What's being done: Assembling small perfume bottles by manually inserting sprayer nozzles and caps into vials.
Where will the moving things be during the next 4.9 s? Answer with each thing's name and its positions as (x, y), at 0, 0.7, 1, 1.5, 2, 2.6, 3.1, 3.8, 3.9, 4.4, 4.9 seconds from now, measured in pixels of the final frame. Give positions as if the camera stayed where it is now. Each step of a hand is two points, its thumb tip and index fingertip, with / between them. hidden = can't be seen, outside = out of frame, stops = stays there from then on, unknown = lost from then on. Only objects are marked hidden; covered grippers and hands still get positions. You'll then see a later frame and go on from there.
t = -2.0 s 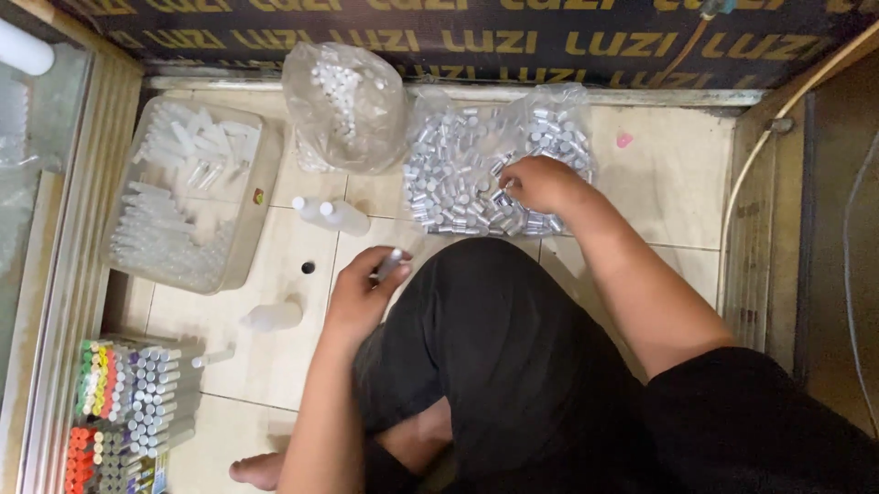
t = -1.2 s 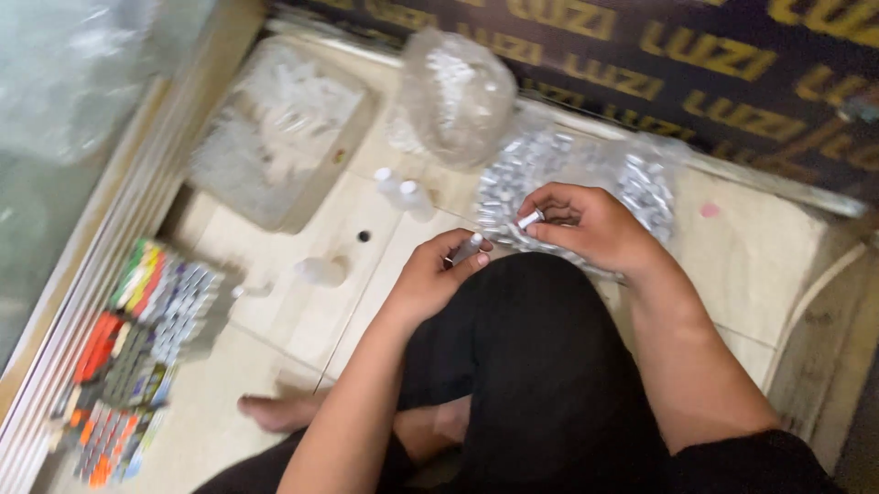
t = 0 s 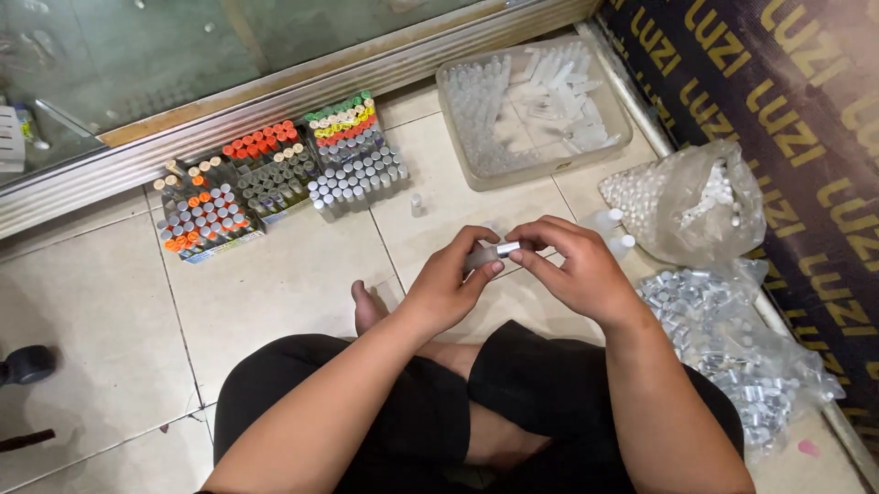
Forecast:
small frosted perfume vial: (482, 255) (479, 263) (482, 266) (483, 267) (483, 268) (483, 270) (478, 264) (468, 260) (467, 258) (475, 243) (531, 220)
silver metal cap: (508, 248) (506, 253) (508, 257) (508, 259) (508, 261) (509, 263) (501, 257) (489, 257) (489, 256) (504, 243) (556, 223)
left hand: (495, 265)/(496, 242) (494, 270)/(489, 251) (495, 273)/(491, 254) (496, 274)/(493, 257) (497, 277)/(495, 260) (498, 278)/(495, 261) (491, 273)/(487, 257) (474, 273)/(473, 256) (475, 271)/(473, 249) (465, 258)/(463, 236) (402, 193)/(405, 188)
right hand: (515, 253)/(510, 241) (514, 255)/(509, 244) (516, 257)/(513, 245) (520, 247)/(522, 263) (517, 249)/(519, 266) (522, 243)/(520, 272) (515, 249)/(508, 268) (480, 261)/(473, 266) (480, 261)/(474, 264) (501, 246)/(490, 244) (560, 213)/(554, 217)

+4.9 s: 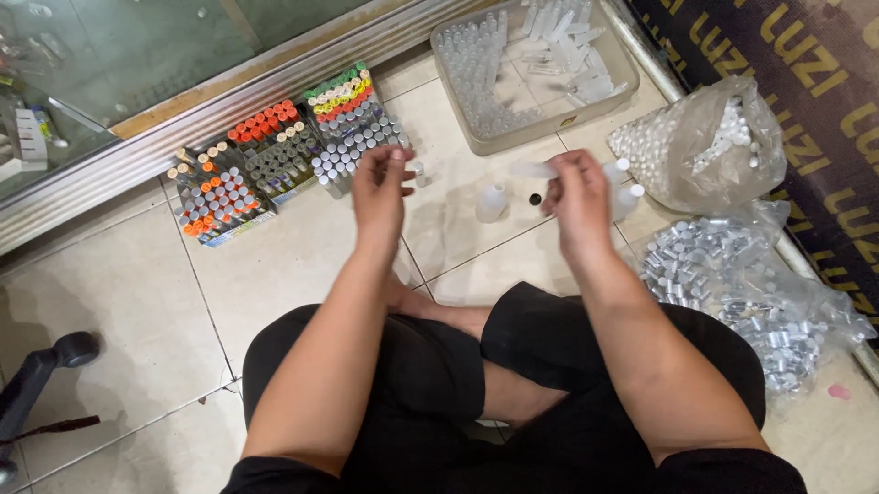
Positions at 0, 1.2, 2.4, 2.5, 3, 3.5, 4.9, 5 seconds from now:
small frosted perfume vial: (530, 170) (471, 213) (487, 211) (462, 223) (507, 197) (478, 214) (493, 186) (464, 212)
silver metal cap: (555, 170) (500, 206) (509, 206) (489, 215) (542, 194) (505, 210) (526, 185) (491, 206)
left hand: (397, 153)/(401, 149) (423, 155)/(473, 152) (404, 172)/(450, 165) (410, 166)/(461, 159) (385, 160)/(421, 149) (414, 164)/(456, 153) (393, 148)/(416, 133) (423, 160)/(459, 148)
right hand: (558, 160)/(553, 165) (483, 200)/(478, 203) (494, 203)/(487, 208) (473, 210)/(469, 213) (526, 186)/(522, 189) (490, 204)/(485, 208) (511, 177)/(508, 180) (477, 198)/(472, 206)

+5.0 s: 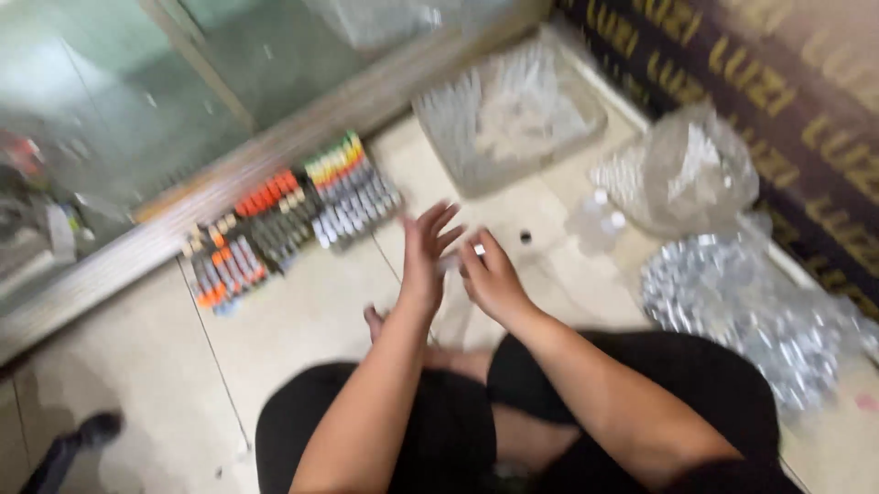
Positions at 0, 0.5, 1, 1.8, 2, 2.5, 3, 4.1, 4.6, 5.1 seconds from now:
small frosted perfume vial: (453, 258) (459, 254) (467, 245) (460, 265) (475, 250) (447, 262) hidden (445, 259) (461, 259) (482, 245)
silver metal cap: (478, 250) (484, 248) (497, 236) (490, 254) (499, 240) (468, 253) (504, 235) (469, 251) (483, 248) (513, 238)
left hand: (409, 216)/(443, 200) (401, 215)/(423, 199) (378, 217)/(428, 192) (381, 220)/(428, 201) (381, 222)/(430, 202) (398, 213)/(446, 200) (375, 220)/(426, 202) (404, 209)/(437, 192) (384, 221)/(441, 200) (373, 220)/(424, 200)
right hand: (464, 244)/(460, 251) (469, 249)/(470, 243) (485, 240)/(481, 234) (483, 236)/(482, 238) (485, 233)/(484, 239) (454, 248)/(454, 258) (491, 233)/(488, 234) (455, 250)/(455, 250) (467, 252)/(463, 250) (499, 229)/(498, 231)

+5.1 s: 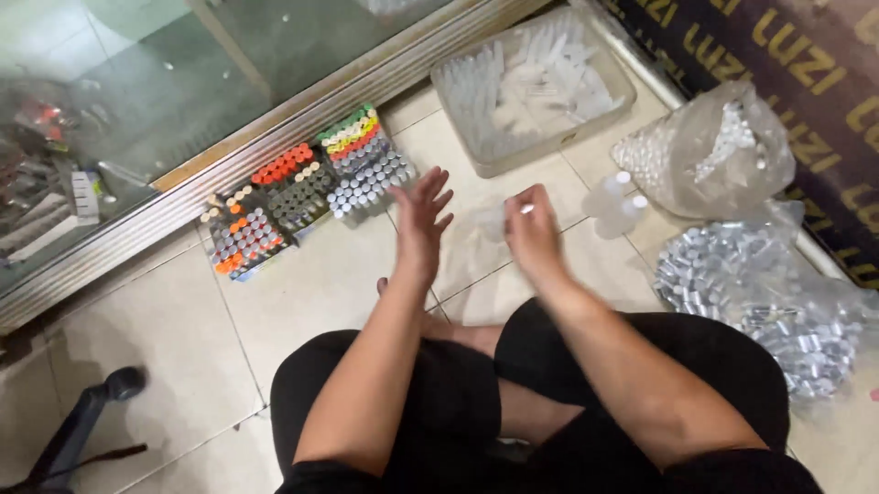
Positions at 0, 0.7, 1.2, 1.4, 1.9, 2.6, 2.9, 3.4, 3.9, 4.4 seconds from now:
small frosted perfume vial: (494, 215) (465, 236) (494, 216) (490, 228) (462, 246) (460, 262) (459, 258) (458, 251) (456, 245) (465, 238)
silver metal cap: (526, 209) (492, 227) (526, 208) (518, 225) (486, 232) (490, 244) (500, 225) (496, 230) (482, 235) (490, 226)
left hand: (385, 187)/(436, 168) (422, 194)/(458, 186) (373, 188)/(416, 168) (407, 199)/(449, 180) (419, 196)/(474, 187) (399, 200)/(452, 187) (386, 188)/(438, 167) (396, 203)/(448, 186) (414, 195)/(456, 183) (404, 192)/(458, 180)
right hand: (513, 199)/(511, 201) (470, 224)/(471, 231) (510, 197)/(507, 205) (504, 216)/(501, 219) (470, 231)/(469, 237) (487, 223)/(486, 220) (498, 226)/(492, 228) (485, 234)/(479, 235) (470, 232)/(467, 232) (471, 226)/(475, 234)

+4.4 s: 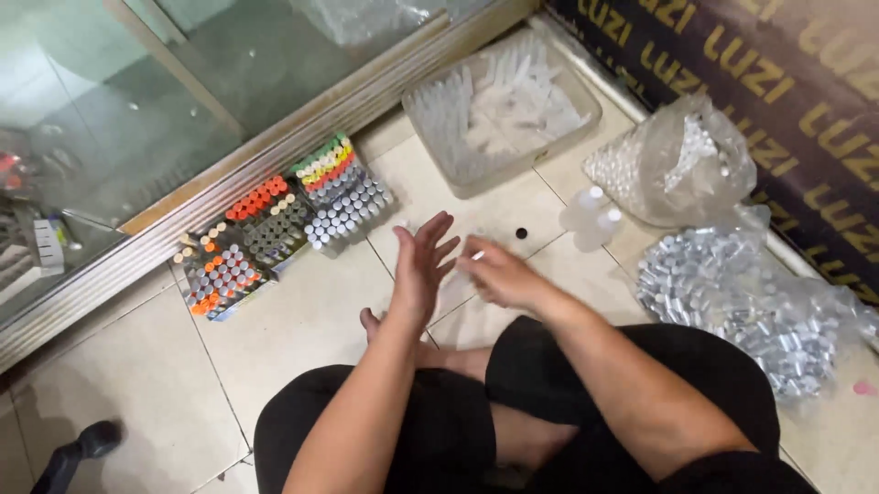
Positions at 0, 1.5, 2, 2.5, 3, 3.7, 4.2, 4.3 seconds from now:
small frosted perfume vial: (453, 269) hidden hidden (448, 280) (462, 269) (486, 250) (488, 258) (489, 259)
silver metal cap: (477, 255) (492, 245) (485, 247) (475, 260) (490, 268) (508, 234) (495, 234) (502, 228)
left hand: (389, 229)/(443, 212) (386, 229)/(433, 211) (390, 218)/(429, 196) (393, 229)/(449, 213) (382, 224)/(436, 209) (488, 265)/(485, 244) (476, 257)/(499, 257) (479, 259)/(501, 258)
right hand: (458, 257)/(463, 264) (477, 239)/(475, 245) (484, 252)/(474, 251) (457, 260)/(458, 263) (483, 281)/(472, 270) (496, 238)/(499, 232) (507, 238)/(499, 187) (492, 246)/(484, 217)

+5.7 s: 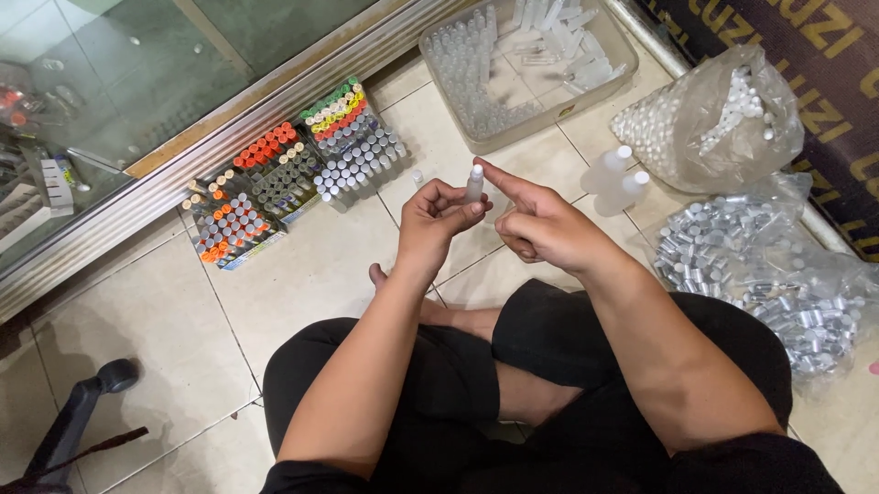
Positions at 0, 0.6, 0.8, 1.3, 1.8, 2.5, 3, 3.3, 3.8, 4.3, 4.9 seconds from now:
small frosted perfume vial: (474, 185) (490, 189) (496, 198) (479, 187) (459, 200) (444, 207) (445, 200) (447, 201) (456, 194) (487, 208) (486, 221)
silver metal cap: hidden hidden hidden hidden hidden hidden hidden hidden (511, 220) (504, 195) (506, 213)
left hand: (481, 207)/(466, 199) (494, 215)/(493, 198) (501, 222)/(508, 206) (488, 209)/(480, 186) (473, 202)/(453, 213) (448, 201)/(442, 210) (447, 192)/(452, 183) (468, 194)/(460, 207) (471, 200)/(466, 191) (495, 216)/(498, 198) (505, 225)/(496, 204)
right hand: (502, 227)/(475, 165) (513, 174)/(492, 162) (505, 179)/(492, 172) (492, 212)/(476, 172) (470, 251)/(459, 185) (456, 274)/(442, 206) (454, 302)/(419, 248) (485, 251)/(460, 198) (514, 233)/(472, 193) (500, 204)/(496, 187) (506, 195)/(511, 207)

